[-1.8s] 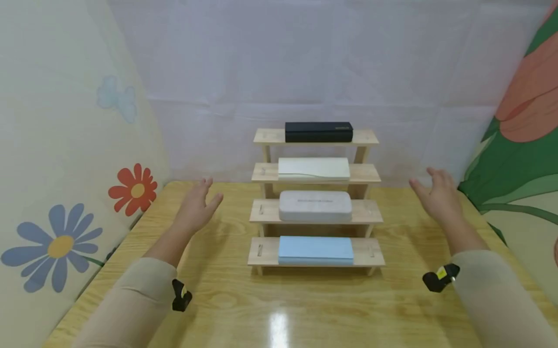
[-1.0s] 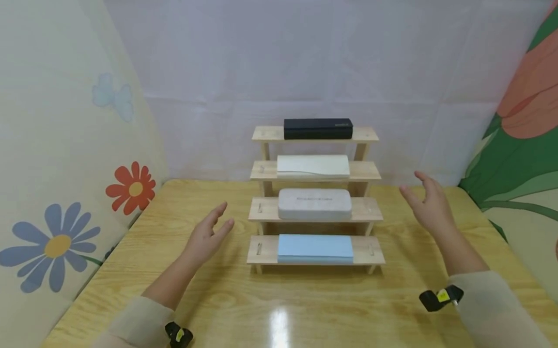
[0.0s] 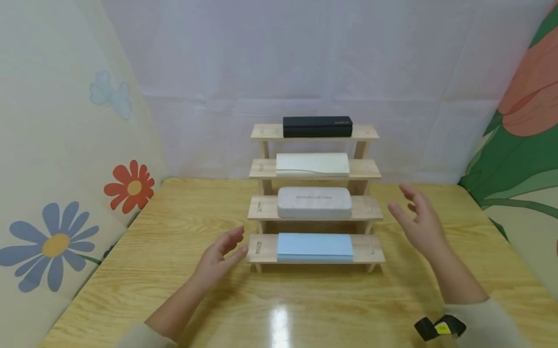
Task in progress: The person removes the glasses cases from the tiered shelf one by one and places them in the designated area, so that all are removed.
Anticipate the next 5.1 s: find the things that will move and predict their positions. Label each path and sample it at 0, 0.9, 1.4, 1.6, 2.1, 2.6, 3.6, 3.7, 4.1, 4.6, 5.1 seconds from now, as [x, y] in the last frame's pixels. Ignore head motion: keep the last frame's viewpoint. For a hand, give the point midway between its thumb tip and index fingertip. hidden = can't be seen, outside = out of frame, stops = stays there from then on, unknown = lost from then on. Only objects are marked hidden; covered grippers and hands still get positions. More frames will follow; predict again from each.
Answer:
light blue glasses case: [315, 247] [315, 247] [315, 247] [315, 247] [315, 247] [315, 246] [315, 246] [316, 246] [322, 244] [332, 242] [348, 236]
left hand: [229, 236] [238, 249] stops
right hand: [375, 193] [353, 218] [339, 231] [331, 237] [319, 247] [308, 247] [304, 248] [304, 249] [311, 246] [323, 244] [337, 238]

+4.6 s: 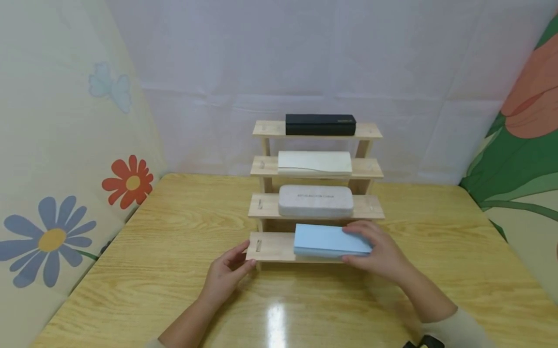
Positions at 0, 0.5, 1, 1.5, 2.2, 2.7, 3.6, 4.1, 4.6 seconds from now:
light blue glasses case: [333, 242] [349, 235] [365, 229] [381, 221] [407, 207] [423, 202] [436, 203] [435, 209] [433, 216]
right hand: [324, 243] [339, 238] [354, 233] [370, 225] [396, 211] [410, 205] [424, 206] [422, 212] [423, 219]

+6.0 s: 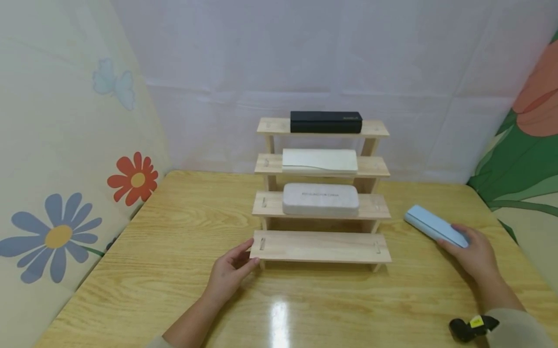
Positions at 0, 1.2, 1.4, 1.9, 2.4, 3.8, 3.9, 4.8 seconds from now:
right hand: [425, 230] [425, 230] [425, 230] [425, 229] [429, 222] [411, 204] [408, 203] [386, 203]

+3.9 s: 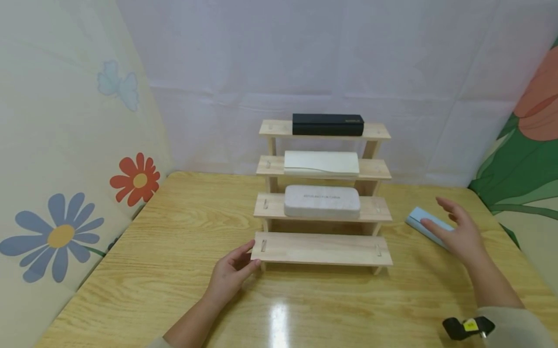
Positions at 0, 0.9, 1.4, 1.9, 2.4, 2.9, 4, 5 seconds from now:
right hand: [410, 206] [388, 205] unknown

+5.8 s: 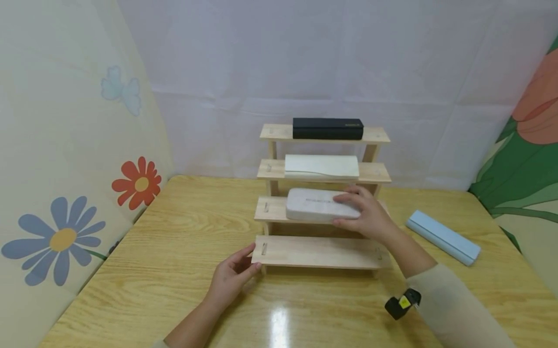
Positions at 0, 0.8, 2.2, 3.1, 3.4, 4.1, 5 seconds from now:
pale gray rounded glasses case: [324, 206] [340, 202] [386, 195] [438, 195] [449, 200] [453, 217] [446, 231]
right hand: [315, 209] [332, 207] [377, 201] [426, 202] [438, 207] [443, 223] [435, 239]

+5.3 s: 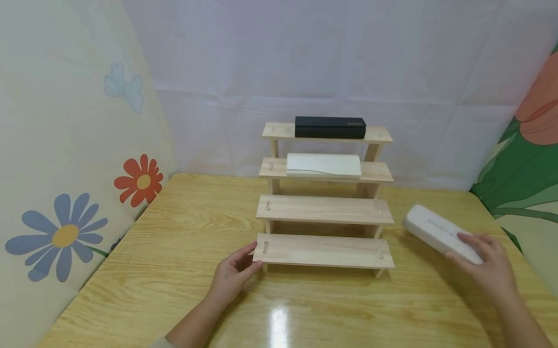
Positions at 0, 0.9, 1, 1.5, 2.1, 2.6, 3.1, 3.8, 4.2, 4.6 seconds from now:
pale gray rounded glasses case: [444, 237] [437, 245] [436, 245] [433, 249] [433, 250] [433, 250] [433, 250] [435, 250] stops
right hand: [434, 243] [426, 250] [425, 251] [421, 253] [419, 254] [419, 255] [419, 256] [420, 256] [423, 256] [426, 253]

